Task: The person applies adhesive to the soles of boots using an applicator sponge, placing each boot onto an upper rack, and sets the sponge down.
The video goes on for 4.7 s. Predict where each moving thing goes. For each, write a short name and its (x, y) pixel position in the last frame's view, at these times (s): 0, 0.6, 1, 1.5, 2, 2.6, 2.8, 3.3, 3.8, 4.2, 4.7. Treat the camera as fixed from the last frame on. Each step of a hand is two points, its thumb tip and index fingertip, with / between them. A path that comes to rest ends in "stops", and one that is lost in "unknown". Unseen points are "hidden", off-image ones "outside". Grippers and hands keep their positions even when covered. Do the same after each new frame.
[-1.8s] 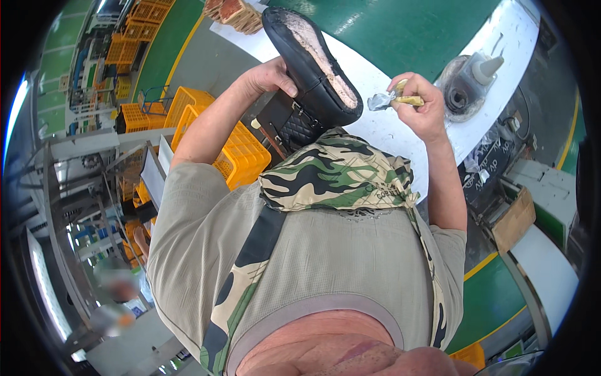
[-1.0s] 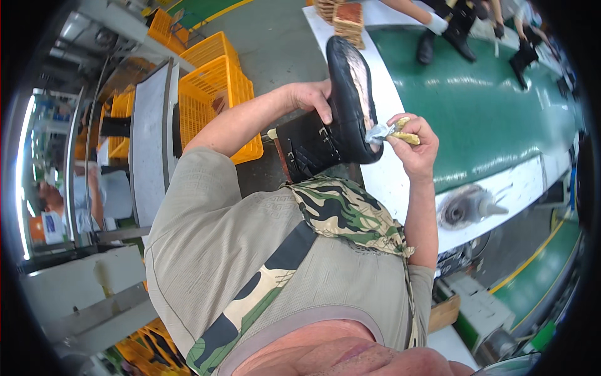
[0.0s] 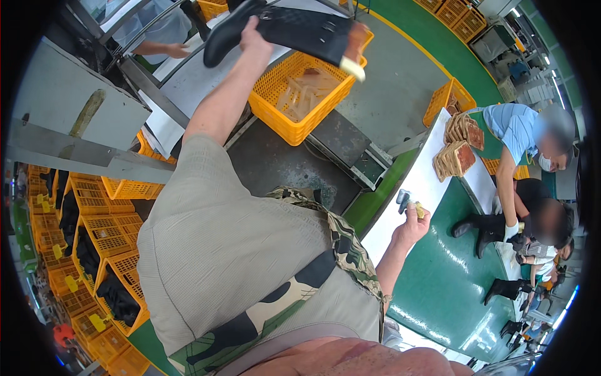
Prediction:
black buckled boot: (277, 28) (242, 35) (255, 33) (291, 1) stops
yellow-handled applicator sponge: (409, 204) (390, 220) (392, 226) (392, 248) (370, 285) (368, 293) (372, 292) (368, 293) (373, 287) (380, 280) (379, 280)
left hand: (253, 16)/(257, 18) (214, 42)/(225, 49) (242, 37)/(249, 42) (384, 92)/(384, 95) (341, 233)/(345, 230) (341, 238)/(345, 235) (344, 237)/(349, 234) (353, 240)/(357, 240) (358, 234)/(364, 234) (360, 228)/(363, 228) (369, 221)/(365, 218)
right hand: (412, 204)/(416, 207) (392, 219)/(397, 223) (394, 226)/(398, 229) (396, 250)/(396, 252) (372, 287)/(372, 288) (371, 297)/(368, 297) (374, 297)/(372, 296) (370, 296)/(369, 298) (375, 291)/(373, 292) (381, 285)/(380, 285) (380, 286)/(379, 285)

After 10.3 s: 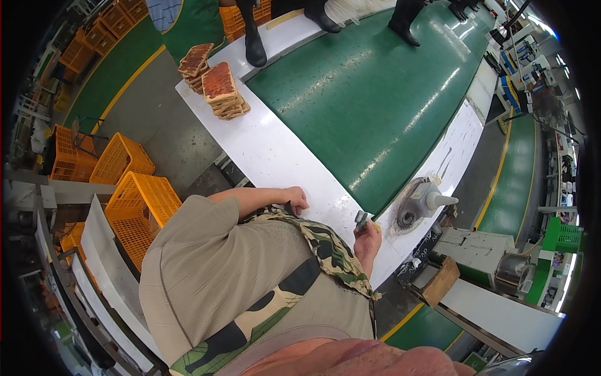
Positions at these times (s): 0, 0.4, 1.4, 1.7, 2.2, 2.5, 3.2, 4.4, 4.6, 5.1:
left hand: (306, 208)/(301, 211) (306, 208)/(301, 211) (331, 89)/(323, 70) (333, 58)/(323, 38) (331, 52)/(322, 36) (330, 55)/(323, 39) (313, 174)/(313, 157) (307, 187)/(302, 189) stops

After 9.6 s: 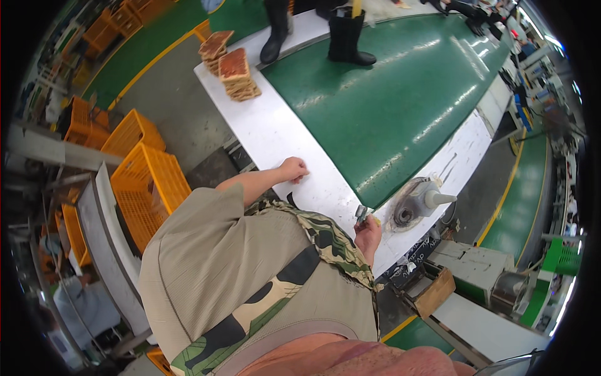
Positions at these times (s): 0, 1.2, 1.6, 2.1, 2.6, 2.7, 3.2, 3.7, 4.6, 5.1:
black buckled boot: (277, 23) (277, 23) (277, 23) (277, 23) (328, 119) (327, 119) (325, 116) (330, 107) (357, 142) (348, 145)
yellow-handled applicator sponge: (365, 215) (361, 214) (360, 215) (363, 216) (370, 226) (378, 232) (408, 222) (405, 219) (430, 192) (412, 182)
left hand: (308, 172)/(304, 173) (306, 173)/(303, 173) (306, 173)/(303, 173) (306, 179)/(314, 176) (337, 130)/(342, 126) (333, 128)/(338, 124) (336, 131)/(337, 129) (347, 125)/(351, 124) (379, 156)/(394, 141) (371, 164)/(382, 147)
right hand: (371, 216)/(370, 217) (366, 214)/(366, 214) (367, 214)/(366, 216) (369, 214)/(368, 215) (375, 224)/(375, 224) (383, 231)/(383, 232) (408, 223)/(411, 226) (405, 221)/(408, 223) (432, 195)/(435, 197) (415, 184)/(419, 186)

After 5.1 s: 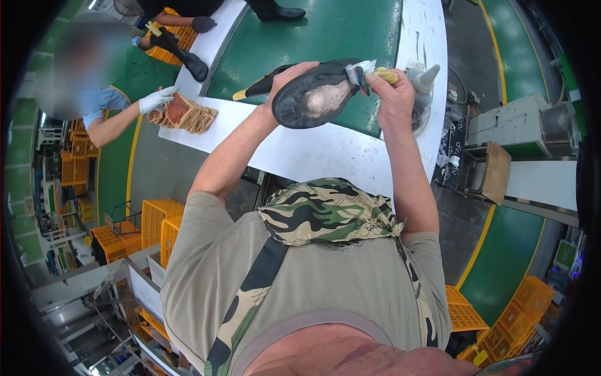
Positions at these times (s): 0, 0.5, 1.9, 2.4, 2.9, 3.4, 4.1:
black buckled boot: (302, 92) (304, 93) (313, 167) (313, 177) (313, 180) (309, 179) (271, 172)
yellow-handled applicator sponge: (368, 74) (343, 67) (343, 111) (363, 161) (377, 176) (359, 157) (317, 141)
left hand: (320, 90)/(320, 69) (315, 100)/(317, 84) (319, 178)/(338, 147) (325, 181)/(339, 154) (329, 177)/(341, 160) (316, 177)/(329, 157) (267, 179)/(258, 161)
right hand: (372, 74)/(378, 73) (346, 66)/(355, 61) (345, 114)/(356, 109) (367, 163)/(375, 155) (380, 177)/(388, 169) (360, 158)/(366, 153) (318, 138)/(321, 135)

